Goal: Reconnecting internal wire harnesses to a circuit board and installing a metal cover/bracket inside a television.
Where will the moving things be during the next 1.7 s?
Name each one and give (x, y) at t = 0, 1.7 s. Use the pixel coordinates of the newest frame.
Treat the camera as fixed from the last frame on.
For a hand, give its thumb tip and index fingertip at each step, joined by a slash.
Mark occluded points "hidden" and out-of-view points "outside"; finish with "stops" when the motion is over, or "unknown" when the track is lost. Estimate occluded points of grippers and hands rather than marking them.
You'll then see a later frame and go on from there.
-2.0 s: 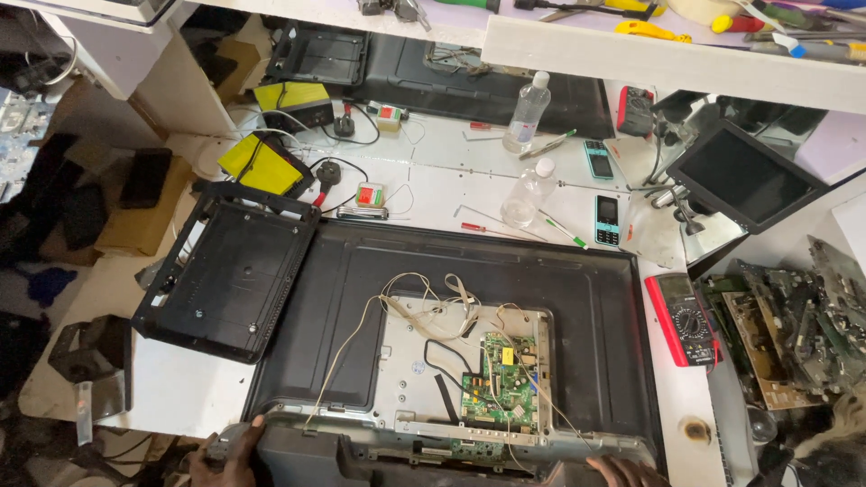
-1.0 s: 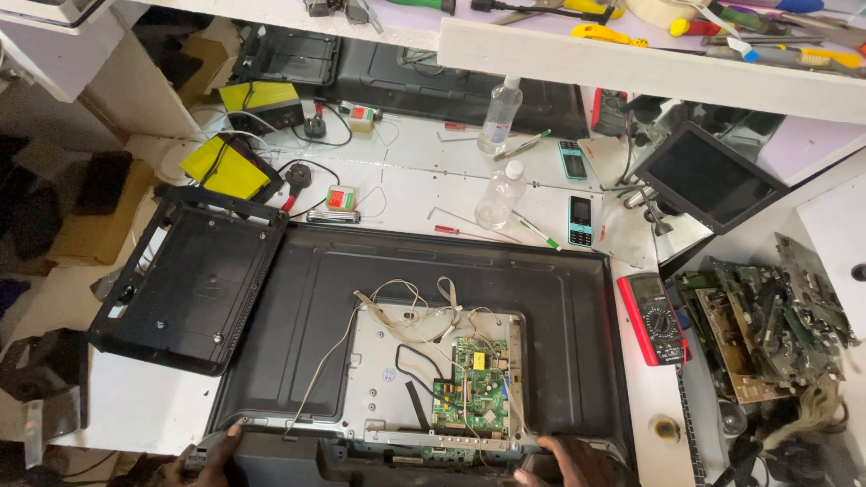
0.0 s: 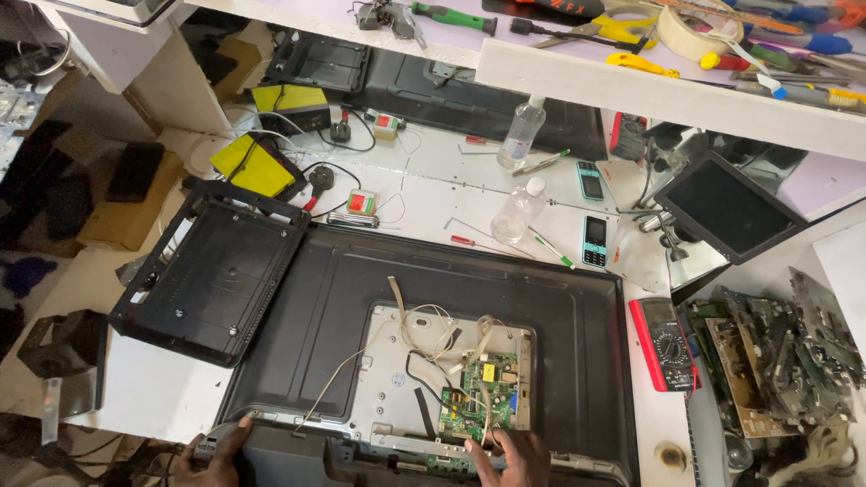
flat beige ribbon cable: (430, 354) (401, 399)
left hand: (246, 415)/(211, 443) (294, 401)/(241, 376)
right hand: (473, 445)/(483, 440) (407, 456)/(403, 432)

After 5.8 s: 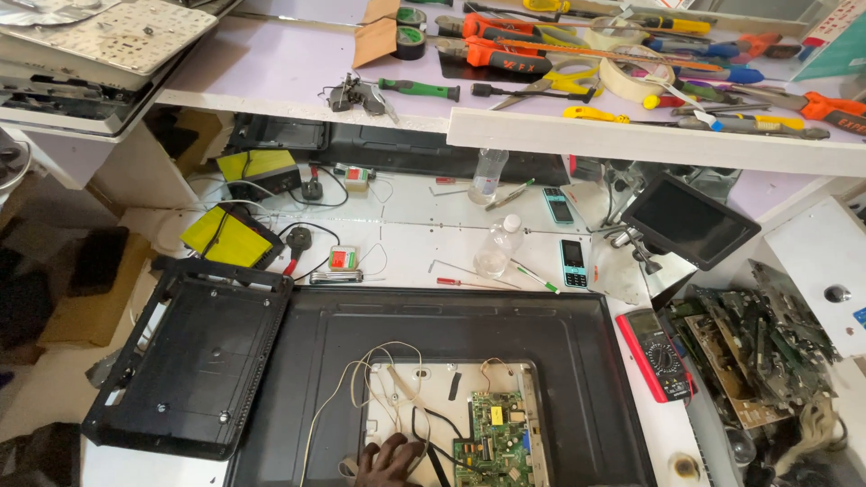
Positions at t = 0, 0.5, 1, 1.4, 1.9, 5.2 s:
flat beige ribbon cable: (406, 406) (409, 415) (409, 423) (396, 420) (440, 445) (415, 451)
left hand: (431, 481)/(423, 467) outside outside/(369, 470) (379, 460)/(376, 467) (419, 467)/(423, 469) unknown

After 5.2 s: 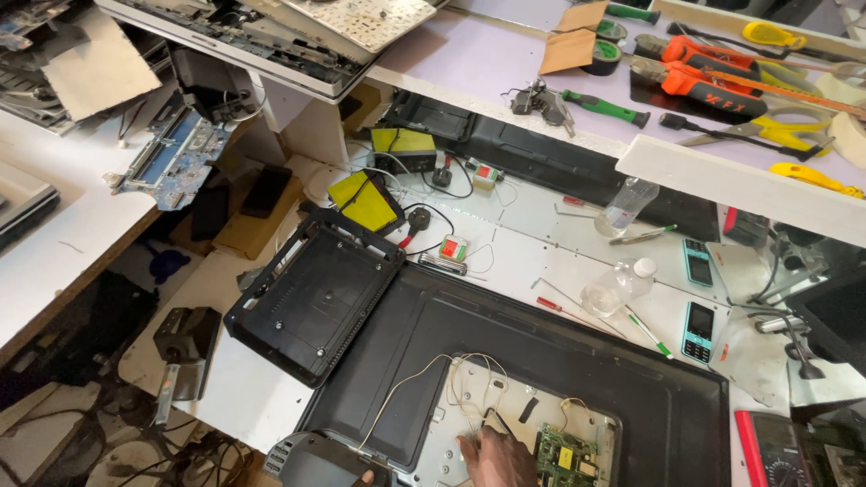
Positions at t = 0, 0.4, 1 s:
thin cream wire harness: (444, 357) (474, 410) (505, 387)
flat beige ribbon cable: (470, 453) (474, 475) (474, 475)
right hand: (462, 439)/(480, 455) (529, 433)/(538, 451) (529, 414)/(521, 406)

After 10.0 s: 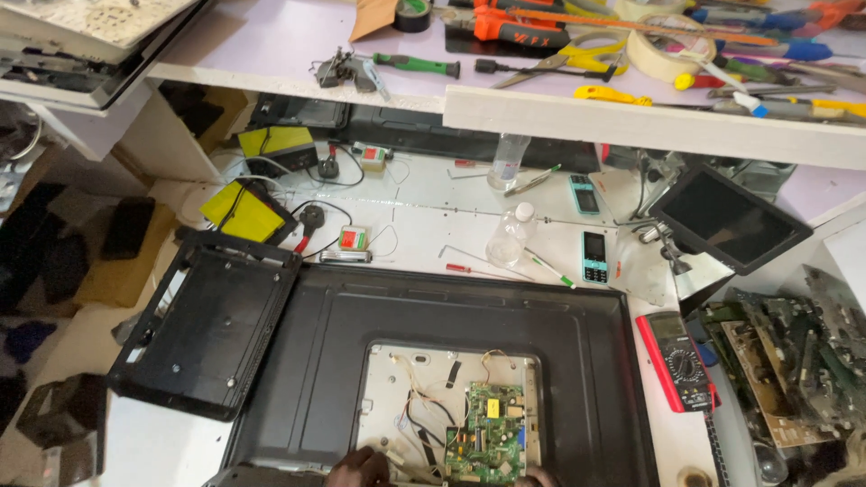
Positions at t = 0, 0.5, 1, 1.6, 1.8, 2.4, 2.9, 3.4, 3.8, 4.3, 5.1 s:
left hand: (394, 464)/(381, 481) (374, 484)/outside outside outside outside outside outside/(377, 485) outside/(394, 439) outside/(422, 474) outside/(427, 479) outside/(372, 484)

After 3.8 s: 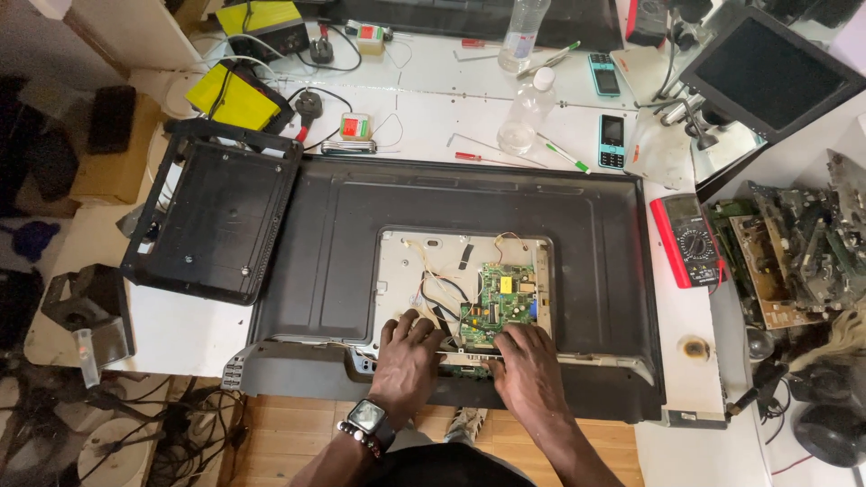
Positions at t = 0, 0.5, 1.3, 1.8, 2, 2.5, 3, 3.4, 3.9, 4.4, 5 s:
flat beige ribbon cable: (428, 330) (428, 330) (428, 330) (428, 330) (428, 330) (428, 330) (421, 324) (421, 313) (465, 325) (473, 337) (479, 341)
left hand: (436, 358)/(443, 334) (436, 365)/(449, 339) (401, 352)/(396, 345) (399, 353)/(399, 340) (428, 361)/(417, 313) (437, 363)/(431, 308) (426, 317)/(416, 326) (419, 295)/(411, 309) (460, 339)/(465, 325) (471, 333)/(473, 331) (467, 339)/(473, 331)
right hand: (486, 363)/(495, 341) (488, 366)/(496, 345) (520, 362)/(514, 349) (521, 363)/(512, 348) (509, 368)/(507, 346) (512, 363)/(501, 342) (492, 368)/(484, 343) (493, 366)/(484, 343) (486, 326)/(477, 315) (487, 342)/(479, 333) (490, 343)/(496, 349)

